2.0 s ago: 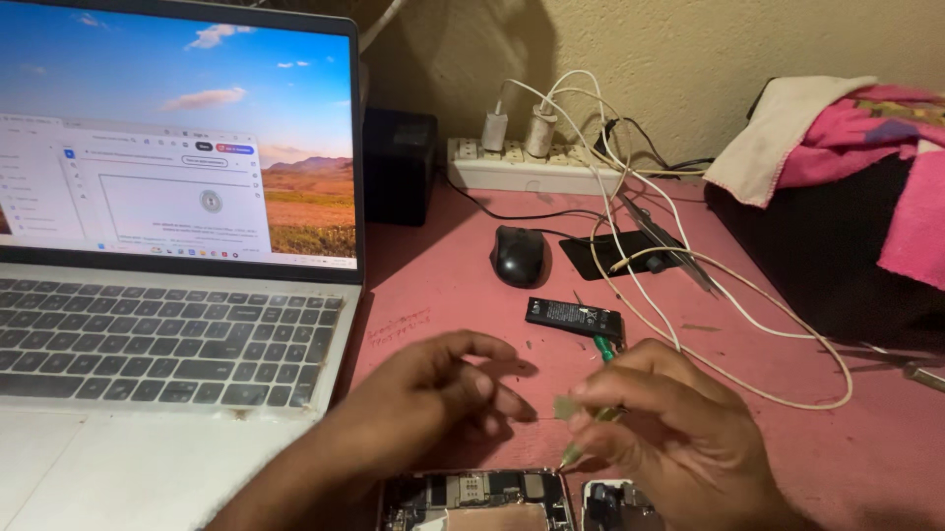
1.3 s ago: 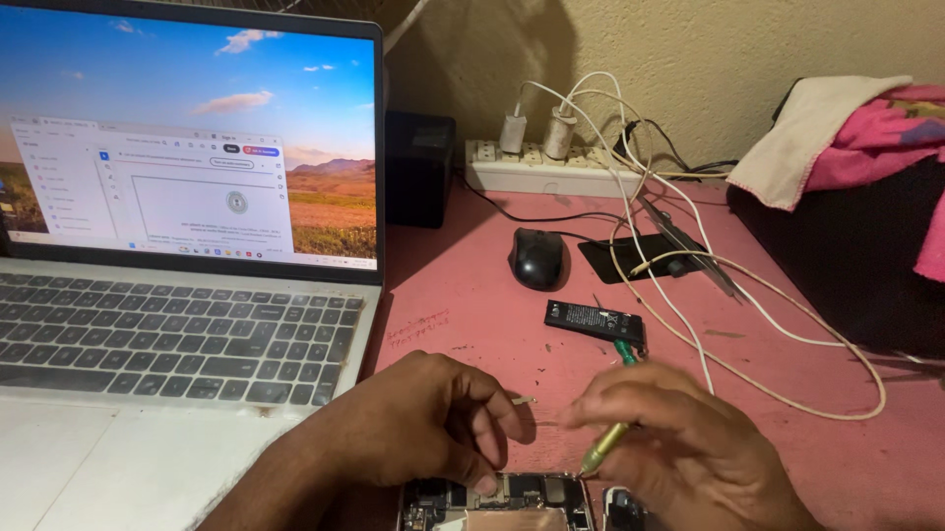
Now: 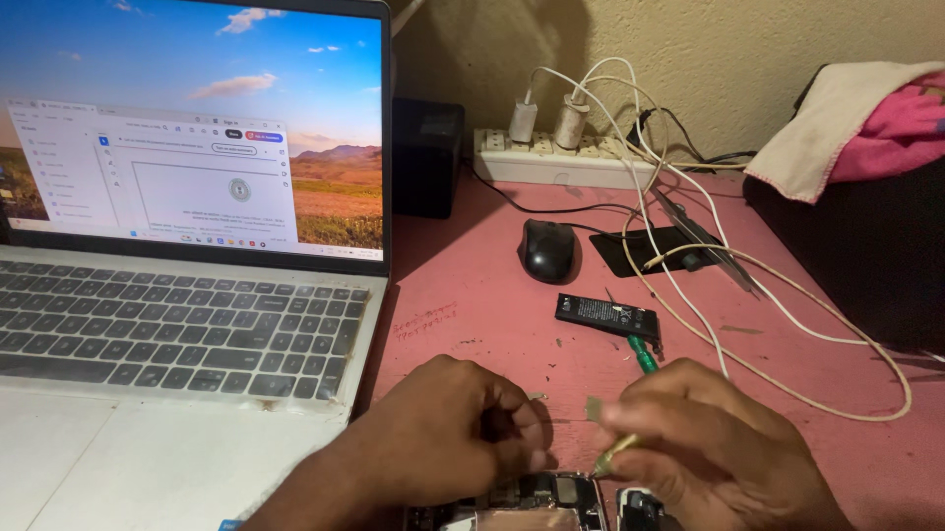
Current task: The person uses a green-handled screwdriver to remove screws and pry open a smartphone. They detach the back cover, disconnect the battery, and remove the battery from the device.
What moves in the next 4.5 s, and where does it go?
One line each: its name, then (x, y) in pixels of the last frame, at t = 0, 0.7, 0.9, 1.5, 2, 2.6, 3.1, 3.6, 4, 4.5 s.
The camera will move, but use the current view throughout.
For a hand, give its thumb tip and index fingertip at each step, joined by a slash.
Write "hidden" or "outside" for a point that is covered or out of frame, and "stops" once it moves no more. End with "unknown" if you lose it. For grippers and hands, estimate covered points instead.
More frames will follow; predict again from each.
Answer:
lime-green precision screwdriver: (622, 444) (629, 432) (628, 430) (626, 423) (620, 447) (612, 483) (624, 474) (624, 491) (640, 452) (613, 511)
left hand: (533, 461)/(536, 461) (528, 480)/(523, 468) stops
right hand: (617, 478)/(598, 422) (630, 479)/(615, 393) (641, 475)/(622, 392) (623, 450)/(611, 367) outside/(604, 507) (641, 495)/(609, 471) (651, 493)/(618, 454) (658, 501)/(619, 468) (645, 466)/(624, 404) (649, 527)/(622, 486)

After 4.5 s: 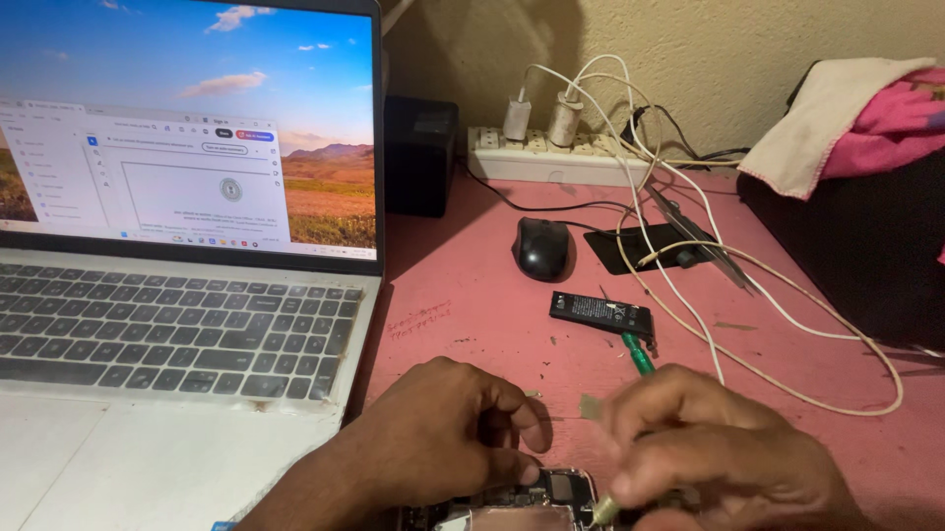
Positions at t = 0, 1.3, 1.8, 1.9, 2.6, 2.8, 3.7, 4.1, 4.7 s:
lime-green precision screwdriver: (608, 507) (616, 508) (603, 521) (618, 492) (640, 380) (648, 368) (624, 418) (635, 427) (625, 419)
opened rose-gold smartphone body: (509, 507) (496, 504) (496, 504) (496, 504) (539, 495) (512, 458) (484, 391) (417, 278) (390, 248)
left hand: (526, 481)/(527, 460) (492, 369)/(513, 406) (507, 403)/(512, 414) (507, 405)/(512, 412) (522, 519)/(539, 475) (485, 443)/(519, 416) (458, 408)/(476, 391) (398, 300)/(386, 291) (382, 270)/(376, 260)
right hand: (644, 523)/(616, 482) (653, 522)/(601, 491) outside/(593, 500) (652, 505)/(595, 465) (674, 369)/(646, 312) (683, 350)/(655, 296) (597, 453)/(596, 441) (607, 495)/(615, 461) (596, 450)/(604, 440)

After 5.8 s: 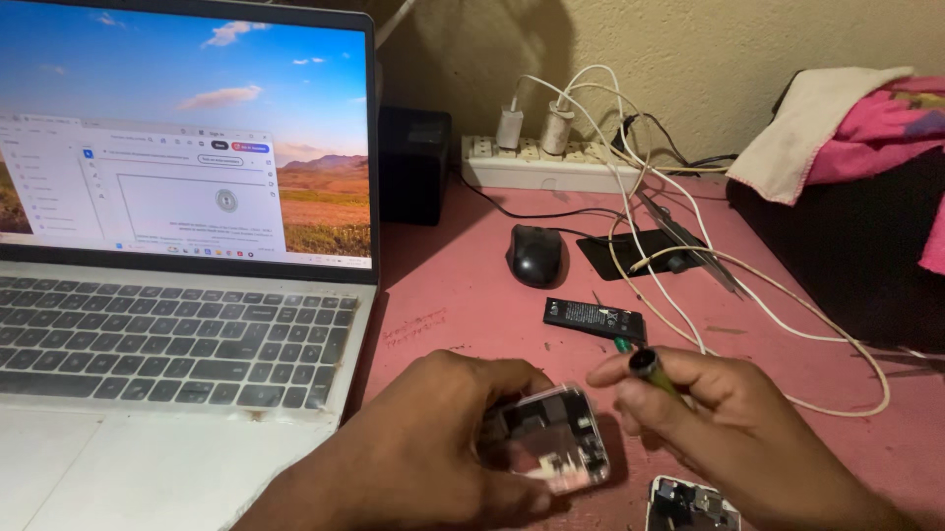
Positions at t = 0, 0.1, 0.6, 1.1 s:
lime-green precision screwdriver: (657, 376) (646, 362) (683, 365) (674, 391)
opened rose-gold smartphone body: (532, 445) (537, 466) (536, 477) (532, 481)
left hand: (531, 504)/(531, 439) (560, 491)/(550, 449) (557, 505)/(547, 455) (556, 513)/(550, 456)
right hand: (637, 398)/(613, 388) (660, 401)/(624, 351) (649, 392)/(721, 282) (625, 420)/(723, 319)

